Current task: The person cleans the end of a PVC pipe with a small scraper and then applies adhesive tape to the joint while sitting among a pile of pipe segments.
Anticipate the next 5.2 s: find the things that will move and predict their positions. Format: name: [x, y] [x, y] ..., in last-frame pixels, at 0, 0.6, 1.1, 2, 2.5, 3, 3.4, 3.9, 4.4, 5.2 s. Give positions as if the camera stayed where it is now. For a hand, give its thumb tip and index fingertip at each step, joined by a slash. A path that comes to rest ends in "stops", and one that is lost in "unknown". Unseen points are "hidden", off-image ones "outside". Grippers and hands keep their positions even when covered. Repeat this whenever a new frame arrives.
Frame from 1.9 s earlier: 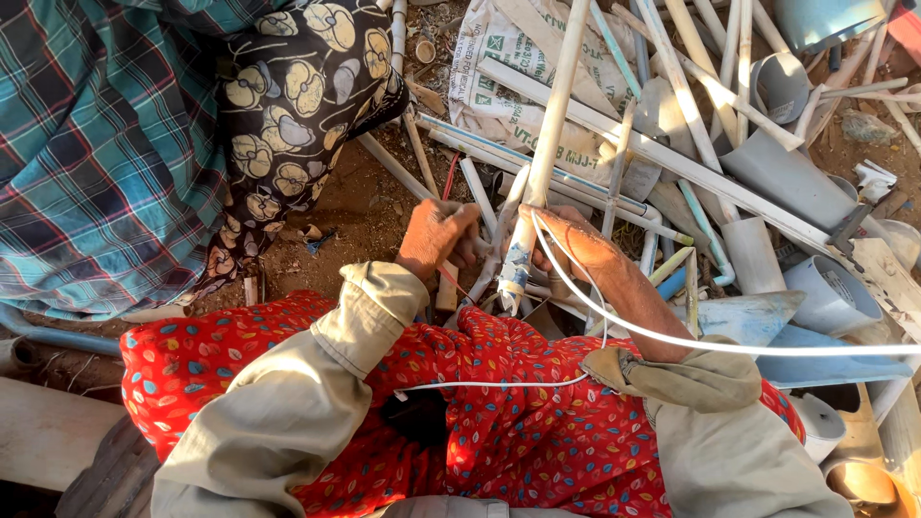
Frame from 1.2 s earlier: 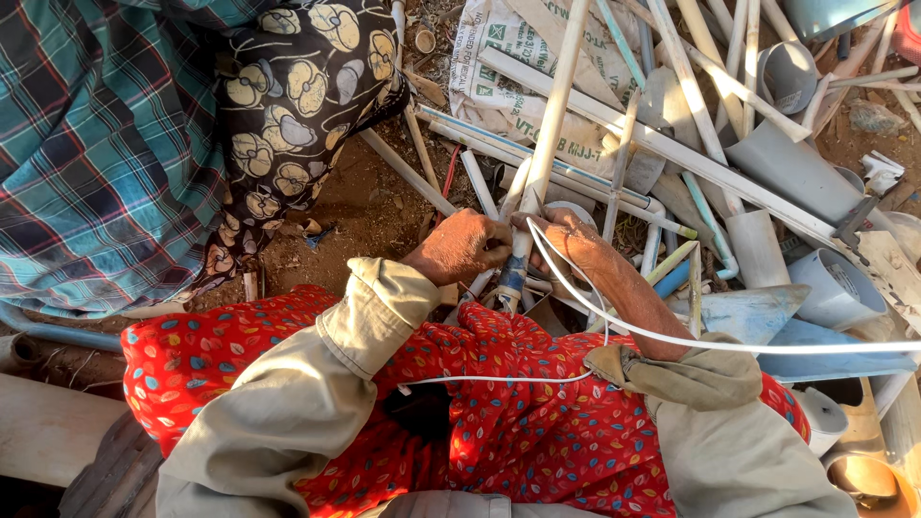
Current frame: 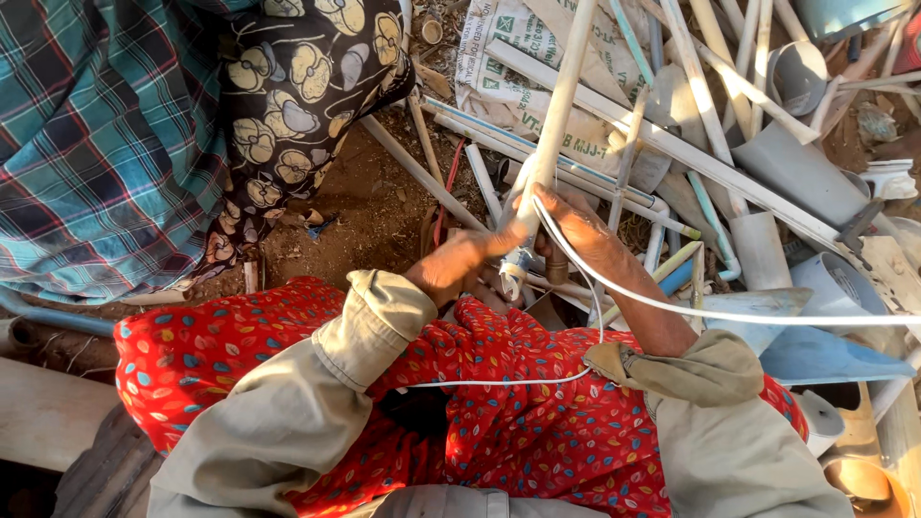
long cream PVC pipe with blue tape on its end: [557, 112] [524, 90] [525, 115] [520, 133] [530, 127] [536, 123] [535, 129] [561, 124] [550, 143] [524, 145]
small wooden-handled scraper knife: hidden [803, 259] [568, 331] [537, 305] [541, 290] [547, 300] [530, 414] [496, 249] [602, 137] [530, 308]
left hand: [510, 231]/[518, 257] [462, 205]/[486, 222] [465, 238]/[497, 250] [467, 237]/[500, 265] [485, 265]/[507, 268] [489, 254]/[513, 264] [489, 260]/[505, 268] [490, 261]/[489, 255] [497, 278]/[509, 281] [470, 238]/[493, 260]
right hand: [541, 190]/[516, 208] [850, 240]/[813, 247] [554, 292]/[541, 318] [510, 267]/[511, 300] [524, 264]/[524, 297] [522, 268]/[523, 297] [523, 378]/[510, 409] [571, 166]/[548, 191] [611, 68]/[580, 92] [516, 280]/[514, 310]

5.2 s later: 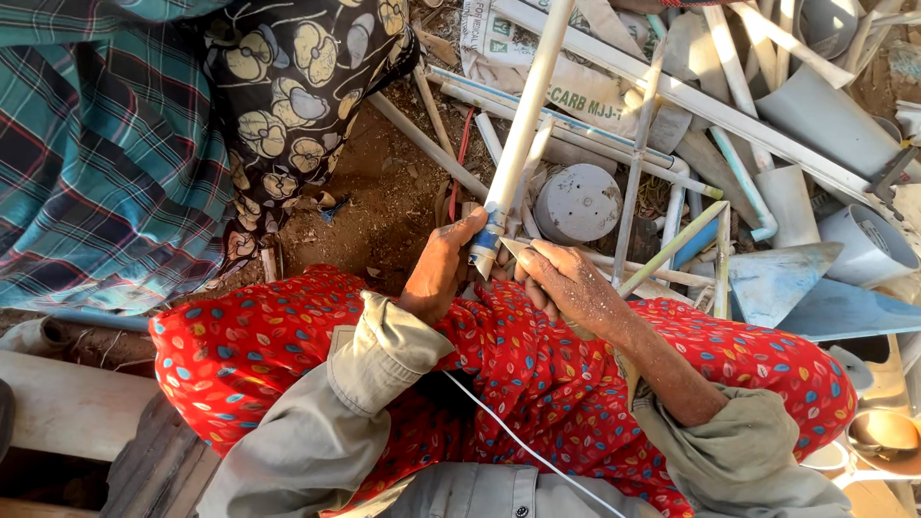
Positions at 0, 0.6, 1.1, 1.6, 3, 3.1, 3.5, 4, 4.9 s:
long cream PVC pipe with blue tape on its end: [531, 98] [528, 108] [511, 116] [509, 121] [478, 105] [469, 98] [455, 54] [414, 91] [554, 78]
small wooden-handled scraper knife: [544, 281] [542, 278] [534, 288] [526, 291] [546, 294] [555, 292] [566, 282] [544, 237] [542, 277]
left hand: [476, 209]/[502, 230] [478, 217]/[503, 243] [477, 202]/[498, 220] [472, 197]/[495, 221] [472, 217]/[483, 230] [474, 230]/[480, 226] [483, 270]/[473, 263] [472, 297]/[467, 282] [490, 332]/[465, 286]
right hand: [528, 252]/[527, 282] [521, 253]/[522, 283] [513, 261]/[519, 290] [510, 273]/[510, 287] [514, 278]/[522, 304] [527, 270]/[529, 298] [553, 247]/[543, 273] [502, 220]/[517, 222] [478, 279]/[490, 221]

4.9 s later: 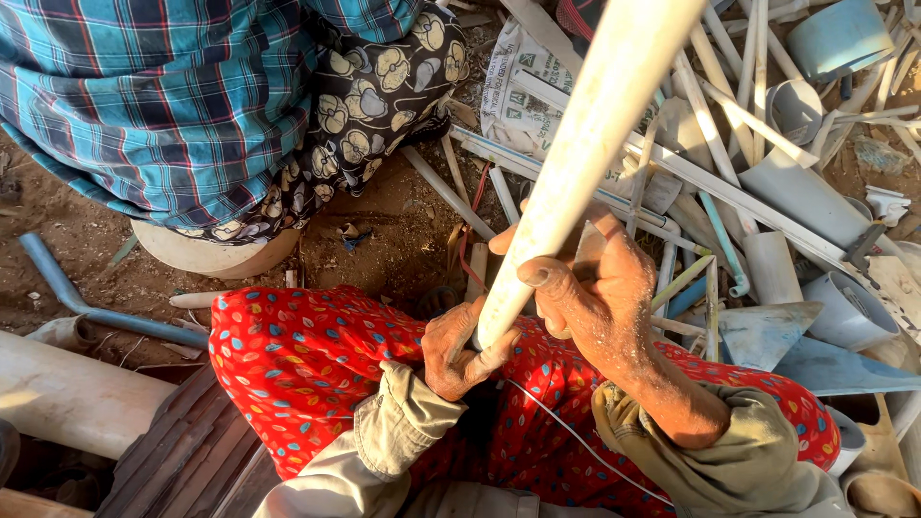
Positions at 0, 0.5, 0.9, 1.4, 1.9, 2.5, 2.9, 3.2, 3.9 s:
long cream PVC pipe with blue tape on its end: [597, 122] [781, 212] [737, 208] [622, 177] [608, 179] [581, 186] [568, 197] stops
small wooden-handled scraper knife: [583, 266] [701, 302] [708, 278] [604, 285] [537, 342] [535, 330] [537, 340] [538, 346] [541, 354]
left hand: [516, 337]/[497, 294] [551, 339]/[543, 297] [575, 339]/[576, 305] [532, 290]/[529, 309] [502, 266]/[516, 291] [502, 287]/[513, 256] stops
right hand: [532, 263]/[543, 221] [684, 276]/[698, 219] [718, 227]/[691, 234] [600, 235]/[594, 249] [524, 323]/[519, 347] [523, 313]/[528, 344] [524, 322]/[522, 349] stops

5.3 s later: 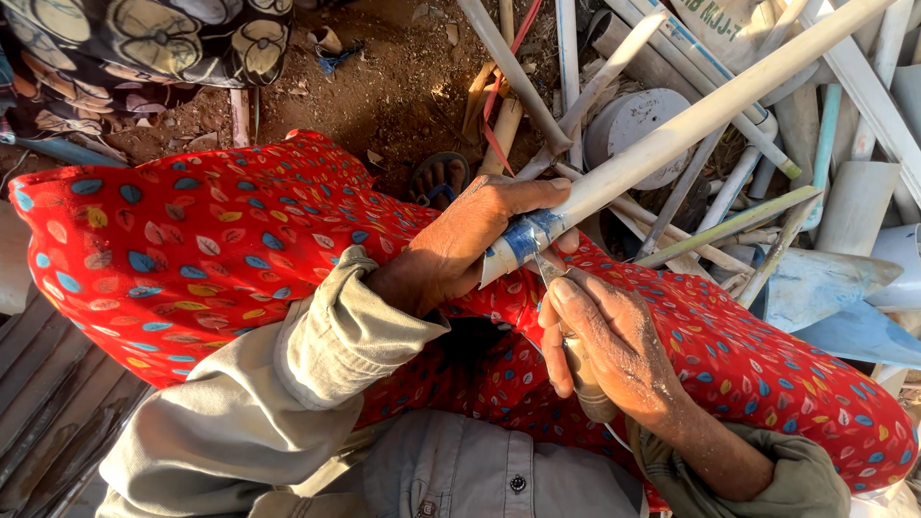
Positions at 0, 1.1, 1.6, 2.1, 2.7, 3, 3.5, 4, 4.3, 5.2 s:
long cream PVC pipe with blue tape on its end: [698, 121] [687, 129] [685, 131] [685, 129] [683, 130] [675, 130] [677, 130] [676, 129] [683, 131] [679, 140]
small wooden-handled scraper knife: [573, 334] [570, 338] [569, 340] [569, 342] [570, 340] [566, 339] [555, 346] [559, 339] [563, 340] [572, 347]
left hand: [556, 184]/[581, 203] [551, 186]/[577, 205] [553, 187]/[580, 211] [559, 225]/[579, 204] [555, 194]/[578, 214] [555, 195]/[576, 205] [551, 184]/[576, 214] stops
right hand: [566, 291]/[550, 324] [564, 291]/[547, 321] [562, 291]/[545, 321] [563, 294]/[546, 324] [566, 291]/[546, 323] [562, 291]/[547, 324] [552, 290]/[537, 321] [552, 290]/[541, 323] [548, 280]/[536, 315] [562, 308]/[545, 325]

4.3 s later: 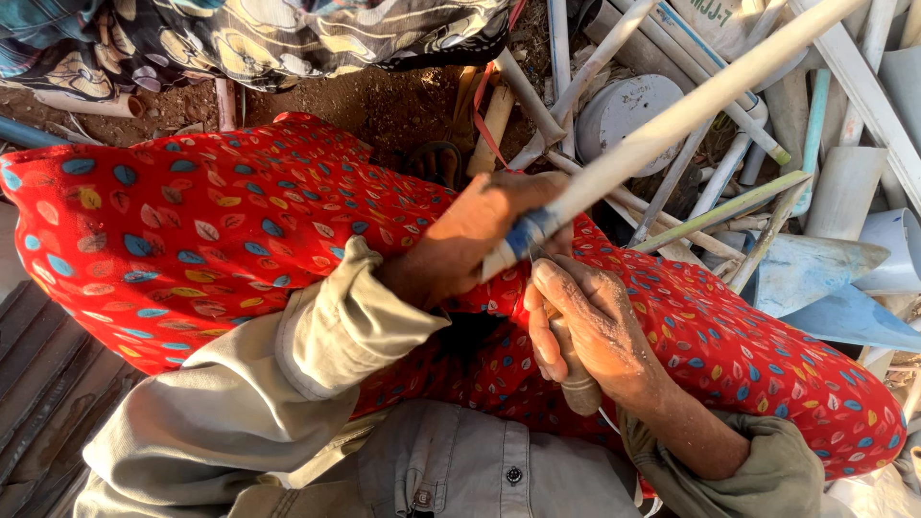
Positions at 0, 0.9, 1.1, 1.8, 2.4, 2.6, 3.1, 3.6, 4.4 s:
long cream PVC pipe with blue tape on its end: [681, 117] [677, 125] [678, 126] [666, 130] [662, 139] [658, 139] [689, 114] [770, 128] [714, 143]
small wooden-handled scraper knife: [560, 331] [568, 337] [567, 340] [549, 338] [570, 340] [560, 348] [635, 282] [616, 270] [586, 267]
left hand: [552, 182]/[573, 210] [546, 178]/[571, 204] [550, 186]/[573, 210] [546, 182]/[562, 212] [544, 228]/[566, 203] [541, 195]/[562, 213] [514, 138]/[564, 189] [565, 291]/[534, 222] [539, 287]/[540, 269]
right hand: [544, 270]/[532, 305] [557, 298]/[540, 315] [571, 307]/[533, 317] [536, 295]/[524, 316] [556, 291]/[538, 311] [551, 298]/[542, 325] [640, 201]/[617, 208] [620, 207]/[595, 206] [585, 218]/[564, 212]

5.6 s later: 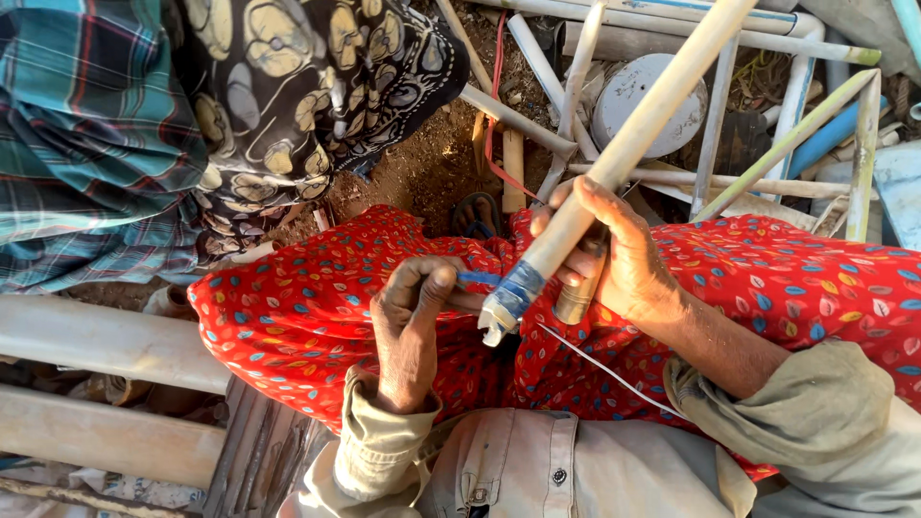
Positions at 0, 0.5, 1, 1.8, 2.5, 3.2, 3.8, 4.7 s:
long cream PVC pipe with blue tape on its end: [655, 108] [670, 90] [652, 66] [633, 79] [641, 76] [633, 83] [648, 86] [651, 89]
small wooden-handled scraper knife: [589, 259] [571, 272] [566, 260] [561, 263] [559, 263] [556, 270] [562, 274] [570, 265]
left hand: [440, 269]/[451, 267] [433, 264]/[442, 270] [484, 290]/[457, 246] [484, 302]/[469, 289] [474, 300]/[471, 292] [477, 308]/[459, 297] [500, 328]/[504, 317] [469, 298]/[471, 283]
right hand: [595, 188]/[561, 202] [573, 200]/[548, 214] [533, 201]/[522, 223] [527, 208]/[516, 228] [522, 209]/[521, 234] [524, 214]/[521, 236] [531, 206]/[526, 229] [543, 202]/[537, 224]

